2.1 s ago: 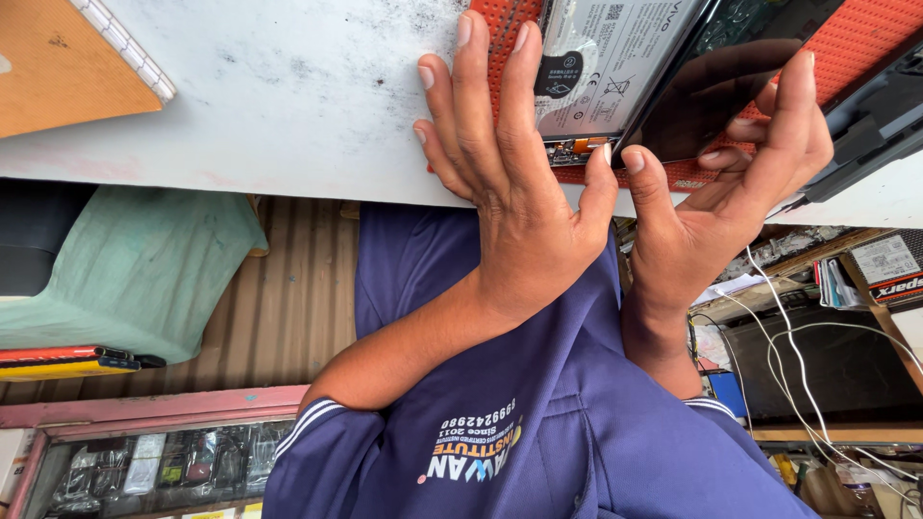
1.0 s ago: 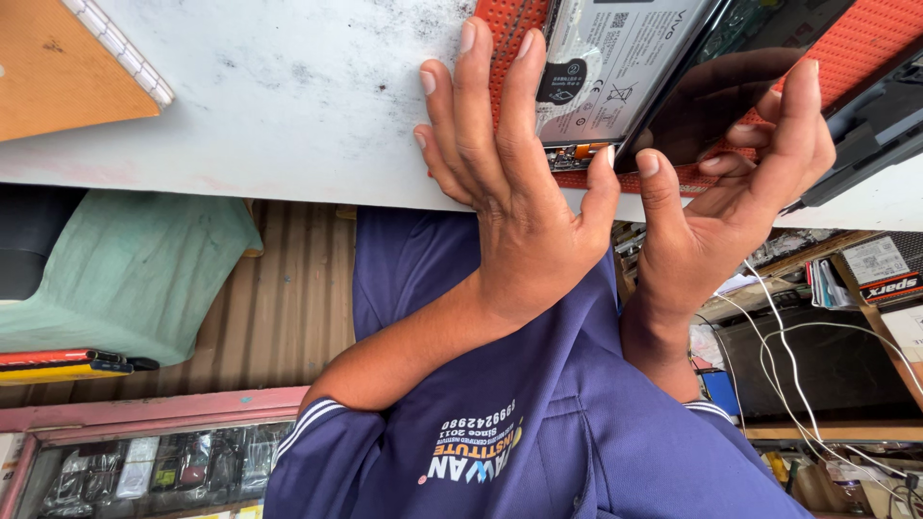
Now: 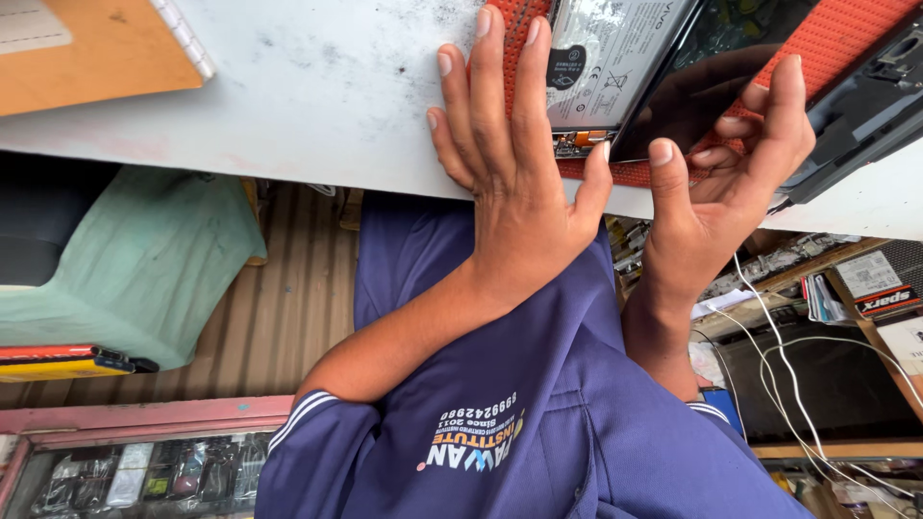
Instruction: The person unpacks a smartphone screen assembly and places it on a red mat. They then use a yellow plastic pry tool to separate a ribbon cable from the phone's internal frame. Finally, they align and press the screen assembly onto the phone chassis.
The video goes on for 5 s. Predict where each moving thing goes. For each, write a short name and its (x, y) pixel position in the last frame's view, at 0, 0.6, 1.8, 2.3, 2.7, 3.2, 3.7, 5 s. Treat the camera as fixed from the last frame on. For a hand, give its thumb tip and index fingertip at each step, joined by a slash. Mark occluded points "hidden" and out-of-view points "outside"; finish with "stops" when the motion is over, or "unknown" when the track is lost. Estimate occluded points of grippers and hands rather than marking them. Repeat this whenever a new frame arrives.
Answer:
open phone chassis with battery: (619, 39) (602, 26) (627, 5) (614, 10) (602, 3) (599, 6) outside outside
left hand: (594, 153)/(526, 58) (547, 54)/outside (531, 50)/outside (512, 60)/(510, 5) (526, 81)/(523, 23) (554, 86)/(527, 18) (555, 78)/(535, 15) (550, 70)/(534, 5)
right hand: (646, 152)/(776, 98) (683, 40)/outside (685, 23)/outside (648, 74)/(668, 16) (611, 53)/outside (591, 67)/outside (591, 54)/outside (585, 54)/outside

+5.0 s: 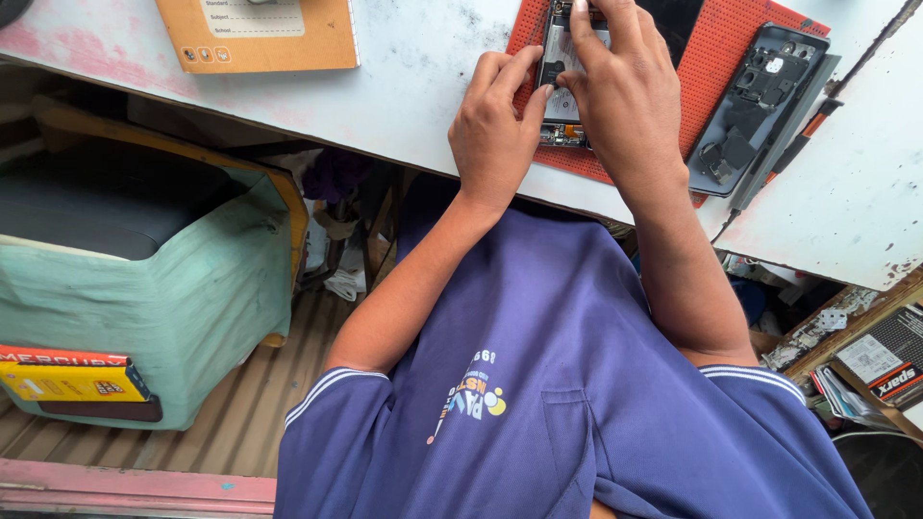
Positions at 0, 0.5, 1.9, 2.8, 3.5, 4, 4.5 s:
open phone chassis with battery: (567, 53) (566, 53) (549, 25) (551, 23) (552, 34) (571, 57) (571, 57)
left hand: (549, 90)/(538, 50) (549, 90)/(538, 49) (522, 96)/(525, 51) (527, 93)/(526, 49) (519, 94)/(497, 47) outside outside
right hand: (569, 83)/(581, 12) (569, 83)/(583, 13) (521, 74)/(558, 31) (526, 77)/(560, 28) (549, 71)/(581, 2) (600, 230)/(606, 208) (607, 224)/(616, 203)

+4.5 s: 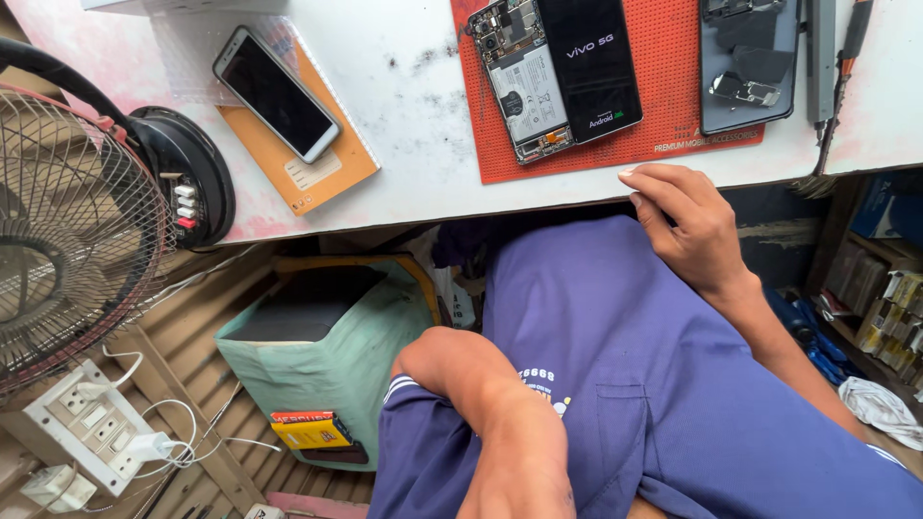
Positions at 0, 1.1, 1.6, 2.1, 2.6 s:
left hand: outside (488, 59)/(483, 61) (468, 55)/(467, 55) (482, 62)/(476, 59) (480, 44)/(478, 45)
right hand: (636, 198)/(628, 175) (662, 173)/(658, 151) (684, 141)/(680, 118) (845, 113)/(853, 93) (865, 56)/(888, 26)

